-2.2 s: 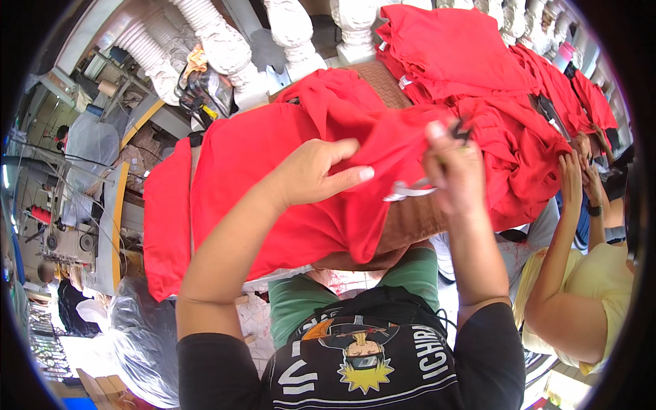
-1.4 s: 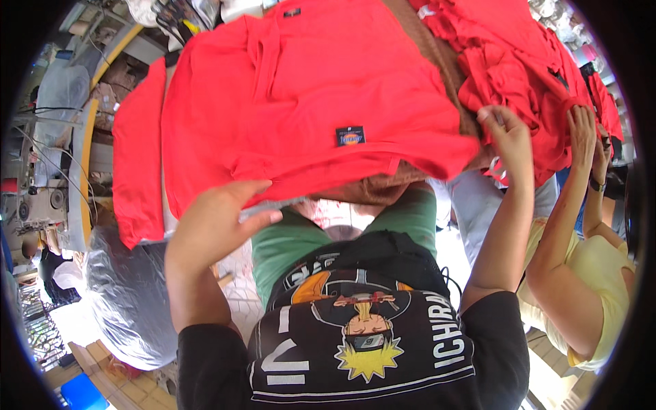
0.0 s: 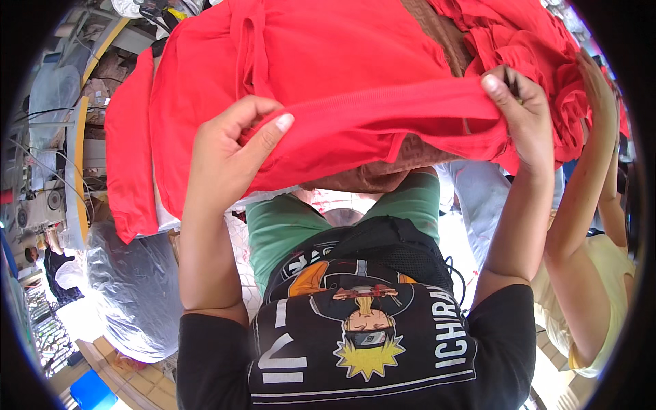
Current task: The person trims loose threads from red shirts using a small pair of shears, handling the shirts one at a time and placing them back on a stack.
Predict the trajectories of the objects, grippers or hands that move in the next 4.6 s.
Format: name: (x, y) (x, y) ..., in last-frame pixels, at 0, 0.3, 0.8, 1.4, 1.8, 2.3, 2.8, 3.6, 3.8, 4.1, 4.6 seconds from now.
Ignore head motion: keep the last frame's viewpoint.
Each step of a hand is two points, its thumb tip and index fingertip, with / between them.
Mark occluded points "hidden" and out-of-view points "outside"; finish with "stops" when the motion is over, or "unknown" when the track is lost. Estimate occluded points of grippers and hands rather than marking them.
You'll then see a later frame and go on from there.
red shirt: (359, 87) (351, 95) (351, 86) (355, 87) (354, 85) (353, 87) (341, 89) (351, 84) stops
small yellow-handled thread shears: (509, 87) (467, 102) (392, 110) (396, 110) (386, 121) (380, 129) (390, 120) (427, 90) (421, 100) (381, 130) (393, 126)
left hand: (287, 121)/(283, 112) (306, 127)/(303, 113) (353, 127)/(349, 117) (340, 102)/(341, 104) (341, 100)/(343, 101) (343, 104)/(347, 106) (204, 317)/(200, 278) (314, 127)/(327, 125) (318, 128)/(327, 126) (322, 129)/(331, 129) (348, 137)/(344, 117)
right hand: (474, 81)/(473, 89) (429, 95)/(438, 86) (374, 110)/(375, 103) (373, 116)/(374, 109) (370, 128)/(375, 111) (369, 135)/(373, 123) (370, 129)/(370, 108) (406, 85)/(412, 80) (398, 90)/(401, 78) (352, 134)/(352, 111) (361, 123)/(361, 117)

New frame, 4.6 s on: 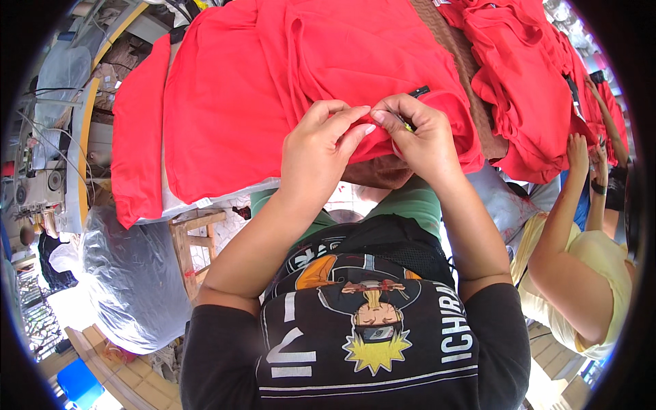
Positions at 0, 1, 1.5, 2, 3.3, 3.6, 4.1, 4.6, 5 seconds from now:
small yellow-handled thread shears: (406, 123) (401, 113) (398, 124) (413, 127) (398, 136) (435, 119) (400, 162) (446, 106) (440, 101)
left hand: (365, 129)/(363, 110) (359, 113)/(356, 110) (357, 114)/(353, 111) (369, 124)/(363, 122) (370, 127)/(362, 124) (333, 221)/(320, 198) (335, 132)/(332, 112) (367, 145)/(349, 124) (371, 133)/(370, 100)
right hand: (376, 118)/(377, 113) (377, 121)/(370, 114) (373, 131)/(370, 130) (399, 138)/(409, 123) (390, 145)/(396, 132) (424, 127)/(430, 111) (391, 177)/(377, 150) (414, 102)/(397, 78) (408, 97)/(402, 79)

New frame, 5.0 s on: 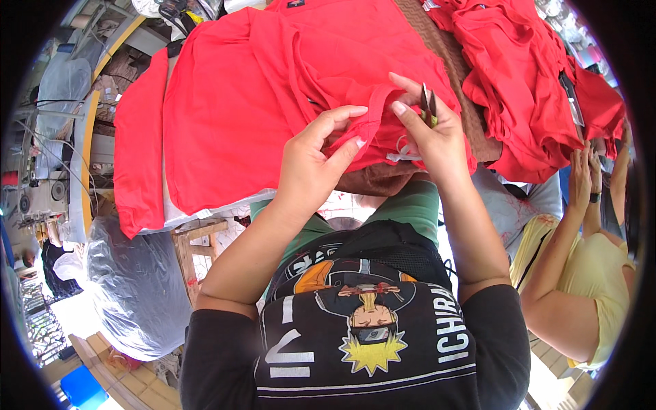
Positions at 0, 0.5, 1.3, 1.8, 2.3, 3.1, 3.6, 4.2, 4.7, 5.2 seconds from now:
red shirt: (364, 82) (367, 80) (368, 82) (369, 82) (367, 83) (371, 81) (375, 84) (374, 86) (372, 86) (380, 89)
small yellow-handled thread shears: (428, 108) (411, 134) (405, 135) (405, 142) (399, 143) (423, 137) (426, 148) (433, 146) (421, 148) (472, 129)
left hand: (361, 143)/(359, 111) (356, 133)/(360, 119) (349, 129)/(357, 121) (367, 147)/(365, 123) (349, 125)/(352, 124) (379, 114)/(380, 113) (394, 147)/(392, 137) (385, 140)/(388, 139) (386, 139)/(389, 135) (383, 190)/(362, 181)
right hand: (396, 106)/(390, 88) (380, 136)/(384, 125) (385, 143)/(393, 125) (376, 142)/(383, 126) (373, 150)/(384, 139) (391, 132)/(393, 126) (400, 143)/(405, 137) (421, 155)/(425, 141) (409, 160)/(412, 142) (455, 144)/(459, 122)

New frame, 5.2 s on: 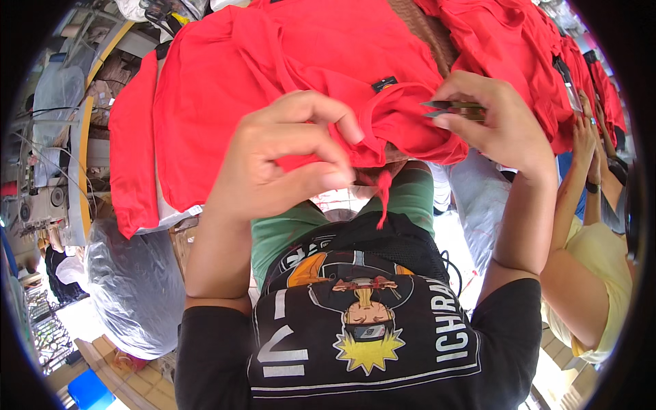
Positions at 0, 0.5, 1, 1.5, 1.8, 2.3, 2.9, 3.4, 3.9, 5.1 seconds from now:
small yellow-handled thread shears: (456, 110) (394, 135) (425, 96) (419, 100) (419, 100) (421, 95) (413, 103) (393, 141) (390, 142) (390, 132)
left hand: (352, 175)/(336, 168) (351, 172)/(351, 151) (341, 232)/(327, 217) (365, 148)/(345, 126) (338, 156)/(329, 148) (343, 192)/(337, 173) (348, 144)/(351, 141) (347, 134)/(350, 130) (349, 136)/(348, 132) (345, 141)/(346, 129)
right hand: (439, 127)/(442, 103) (375, 147)/(380, 141) (397, 94)/(400, 94) (390, 101)/(394, 100) (390, 99)/(394, 99) (390, 94)/(397, 96) (384, 106)/(392, 106) (385, 150)/(390, 131) (381, 150)/(385, 131) (371, 138)/(371, 127)

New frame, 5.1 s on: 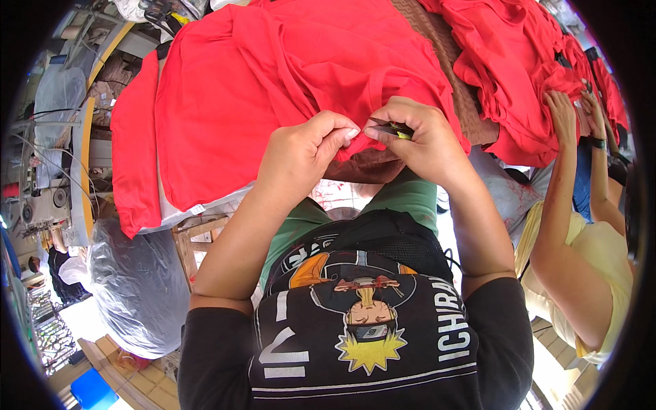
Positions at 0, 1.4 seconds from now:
left hand: (348, 138)/(348, 126) (335, 111)/(344, 116)

